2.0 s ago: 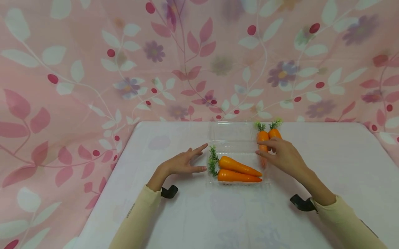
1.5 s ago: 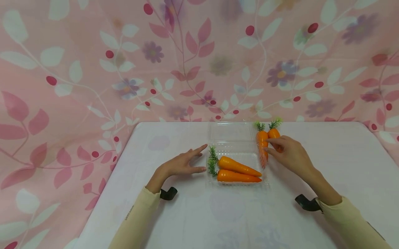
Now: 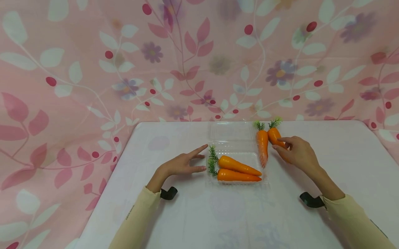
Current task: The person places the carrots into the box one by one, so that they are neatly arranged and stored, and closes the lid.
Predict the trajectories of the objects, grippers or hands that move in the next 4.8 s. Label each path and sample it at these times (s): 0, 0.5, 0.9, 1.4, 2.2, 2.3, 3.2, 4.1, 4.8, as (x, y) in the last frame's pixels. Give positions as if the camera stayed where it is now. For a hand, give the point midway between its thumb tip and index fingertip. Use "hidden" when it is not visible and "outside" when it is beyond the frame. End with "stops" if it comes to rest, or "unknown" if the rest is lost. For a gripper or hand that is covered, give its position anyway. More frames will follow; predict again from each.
orange toy carrot: (278, 141) (278, 142) (278, 142) (279, 142) (280, 143) (280, 143) (285, 141) (275, 138) (267, 138)
right hand: (276, 146) (279, 145) (279, 145) (280, 147) (283, 151) (283, 151) (288, 148) (278, 144) (271, 144)

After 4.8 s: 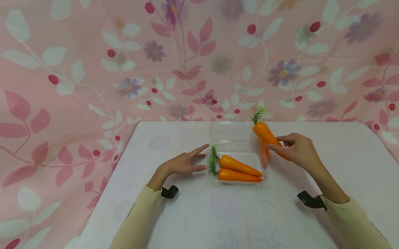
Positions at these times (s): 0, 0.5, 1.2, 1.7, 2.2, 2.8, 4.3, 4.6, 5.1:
orange toy carrot: (269, 138) (262, 139) (256, 140) (250, 141) (245, 142) (243, 143) (238, 151) stops
right hand: (272, 144) (266, 146) (259, 148) (253, 148) (249, 150) (246, 151) (241, 158) stops

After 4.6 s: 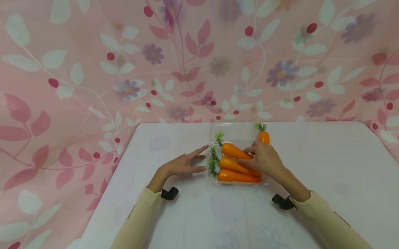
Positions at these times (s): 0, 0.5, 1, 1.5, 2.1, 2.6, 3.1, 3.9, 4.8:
right hand: (240, 159) (241, 159) (240, 161) (237, 157) (235, 157) (238, 158) (244, 153) (251, 148) (262, 144)

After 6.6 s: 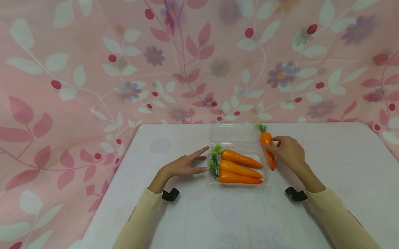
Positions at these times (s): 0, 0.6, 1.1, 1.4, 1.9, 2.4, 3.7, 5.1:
orange toy carrot: (268, 148) (274, 147) (277, 146) (278, 146) (279, 147) (279, 144) (277, 141) (261, 144)
right hand: (269, 145) (274, 146) (278, 147) (279, 148) (280, 149) (281, 146) (278, 142) (262, 146)

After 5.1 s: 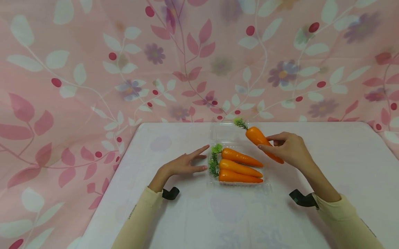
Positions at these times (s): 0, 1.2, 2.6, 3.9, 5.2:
orange toy carrot: (261, 142) (249, 148) (240, 159) (239, 166) (241, 162)
right hand: (263, 145) (250, 151) (241, 164) (240, 170) (249, 156)

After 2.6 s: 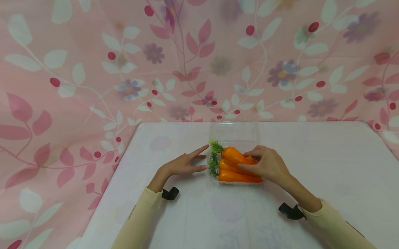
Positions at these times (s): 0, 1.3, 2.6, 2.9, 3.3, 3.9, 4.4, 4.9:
left hand: (206, 157) (206, 157) (205, 157) (204, 149) (202, 134) (208, 129) stops
right hand: (241, 164) (240, 170) (249, 155) (255, 146) (260, 136) (262, 126) (260, 130) (260, 131)

